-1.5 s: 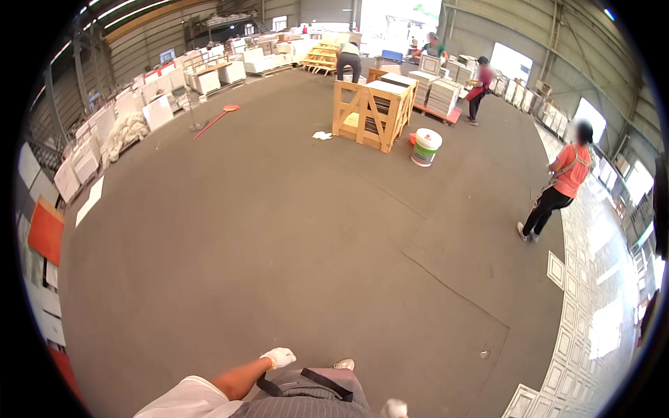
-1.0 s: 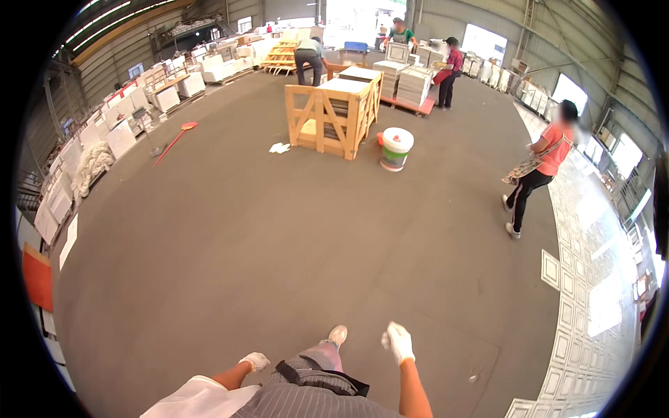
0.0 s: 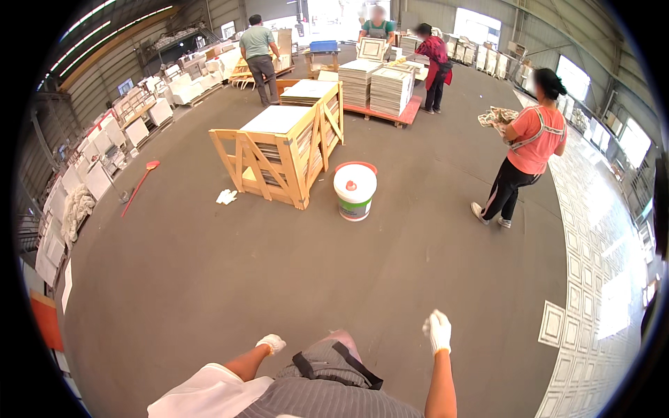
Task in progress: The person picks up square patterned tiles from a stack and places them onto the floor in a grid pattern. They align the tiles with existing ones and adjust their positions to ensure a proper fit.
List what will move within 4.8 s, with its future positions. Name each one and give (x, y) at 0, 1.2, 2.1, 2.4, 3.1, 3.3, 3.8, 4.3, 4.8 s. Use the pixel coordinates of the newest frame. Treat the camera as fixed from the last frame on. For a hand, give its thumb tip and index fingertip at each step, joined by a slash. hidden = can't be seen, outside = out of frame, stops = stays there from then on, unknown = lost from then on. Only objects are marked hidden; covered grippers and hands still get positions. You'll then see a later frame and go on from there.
left hand: (283, 345)/(280, 345) (369, 174)/(365, 180) (363, 126)/(361, 128) (356, 110)/(355, 114) (341, 88)/(340, 91) (343, 86)/(342, 89) (341, 75)/(339, 77) (340, 69)/(338, 67) (339, 70)/(339, 69)
right hand: (433, 315)/(433, 311) (441, 133)/(440, 134) (428, 136)/(430, 138) (389, 93)/(388, 95) (377, 89)/(377, 92) (374, 90)/(375, 94) (366, 75)/(368, 77) (365, 71)/(369, 71) (360, 70)/(362, 70)

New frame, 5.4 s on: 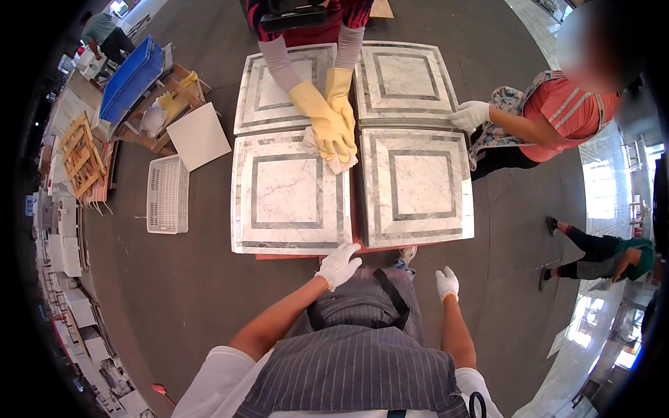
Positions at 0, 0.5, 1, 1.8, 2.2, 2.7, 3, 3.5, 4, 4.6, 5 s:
square marble tile with grey inlay borders: (417, 184) (419, 186) (420, 186) (451, 183) (465, 181) (455, 137) (445, 128) (456, 123) (461, 121) (444, 141) (438, 139)
thin white spacer sheet: hidden hidden hidden hidden hidden (480, 146) (471, 140) (474, 144) (475, 153) (481, 178) (438, 245)
left hand: (358, 260)/(356, 247) (375, 241)/(352, 236) (382, 238)/(357, 240) (399, 230)/(398, 231) (403, 195)/(392, 192) (394, 125)/(370, 123) (391, 114)/(371, 121) (393, 109)/(373, 116) (392, 106)/(369, 113) (398, 171)/(378, 169) (345, 263)/(325, 225)
right hand: (438, 271)/(445, 266) (462, 236)/(470, 227) (462, 228)/(464, 229) (501, 215)/(497, 219) (531, 183)/(521, 178) (531, 133)/(518, 128) (527, 126)/(516, 120) (529, 134)/(527, 122) (525, 144)/(524, 115) (506, 143)/(496, 129) (505, 142)/(498, 129)

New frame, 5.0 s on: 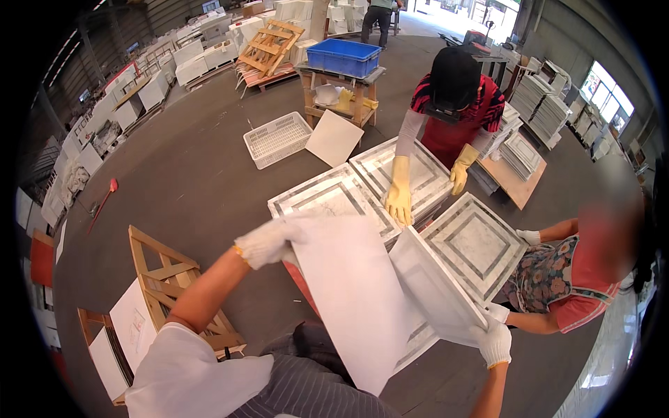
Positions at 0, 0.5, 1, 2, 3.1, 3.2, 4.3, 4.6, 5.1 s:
square marble tile with grey inlay borders: (439, 288) (438, 286) (435, 288) (432, 320) (384, 344) (383, 348) outside outside outside
thin white spacer sheet: (352, 296) (272, 176) (280, 107) (388, 171) hidden hidden hidden hidden hidden
left hand: (309, 237)/(324, 222) (201, 181)/(197, 167) (285, 150)/(276, 155) (387, 253)/(386, 243) (413, 296)/(417, 293) (414, 300)/(417, 297) outside outside outside
right hand: (476, 329)/(482, 318) (478, 330)/(482, 318) (477, 330)/(481, 320) (488, 373)/(481, 369) (407, 369)/(399, 374) (403, 372)/(395, 376) outside outside outside

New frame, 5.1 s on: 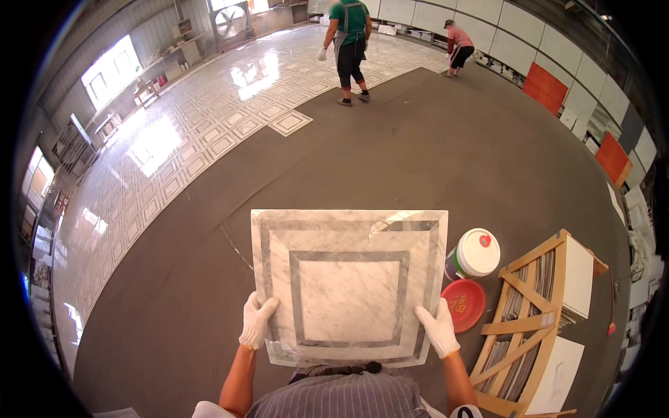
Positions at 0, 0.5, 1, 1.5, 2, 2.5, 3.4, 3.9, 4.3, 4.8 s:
square marble tile with grey inlay borders: (349, 296) (405, 184) (440, 125) (465, 102) (473, 84) (476, 72) (471, 58) (465, 51) (461, 44) (455, 40)
left hand: (276, 300)/(275, 294) (347, 179)/(342, 183) (398, 111)/(393, 116) (436, 87)/(433, 91) (450, 71)/(447, 75) (458, 62)/(455, 64) (457, 53)/(455, 55) (451, 47)/(451, 48) (450, 41)/(449, 43) (445, 38)/(444, 39)
right hand: (420, 309)/(429, 302) (457, 202)/(461, 203) (475, 146)/(478, 149) (492, 122)/(494, 125) (496, 98)/(498, 102) (496, 84)/(497, 87) (487, 64)/(487, 66) (480, 56)/(480, 57) (474, 49)/(473, 50) (467, 43)/(467, 44)

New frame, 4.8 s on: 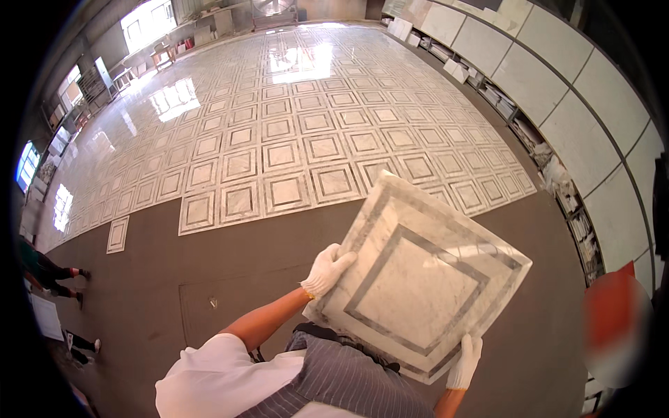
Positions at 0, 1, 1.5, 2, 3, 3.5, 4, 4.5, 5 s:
square marble tile with grey inlay borders: (416, 288) (451, 177) (416, 184) (421, 205) (400, 213) (399, 214) (398, 214) (397, 217) (395, 220)
left hand: (354, 255)/(348, 258) (412, 172)/(405, 185) (379, 183)/(377, 191) (389, 205)/(388, 212) (377, 215)/(377, 222) (375, 216)/(375, 222) (374, 219)/(374, 225) (379, 220)/(373, 223) (377, 219)/(367, 222)
right hand: (466, 338)/(466, 333) (488, 174)/(485, 180) (455, 181)/(455, 186) (451, 200)/(453, 206) (421, 208)/(424, 211) (419, 209)/(422, 212) (420, 208)/(424, 208) (428, 225)/(429, 230) (423, 231)/(424, 240)

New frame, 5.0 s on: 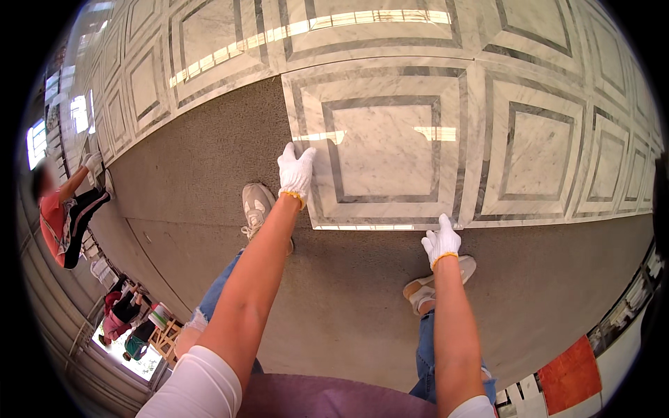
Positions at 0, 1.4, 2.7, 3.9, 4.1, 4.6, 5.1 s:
left hand: (312, 150)/(292, 143) (317, 188)/(316, 183) (309, 177)/(299, 166) (302, 134)/(299, 135) (304, 139)/(303, 136) (307, 160)/(300, 146) (351, 272)/(349, 242)
right hand: (443, 214)/(440, 223) (440, 216)/(438, 221) (416, 220)/(414, 225) (407, 218)/(411, 224) (408, 215)/(412, 226) (438, 208)/(450, 221) (471, 262)/(471, 262)

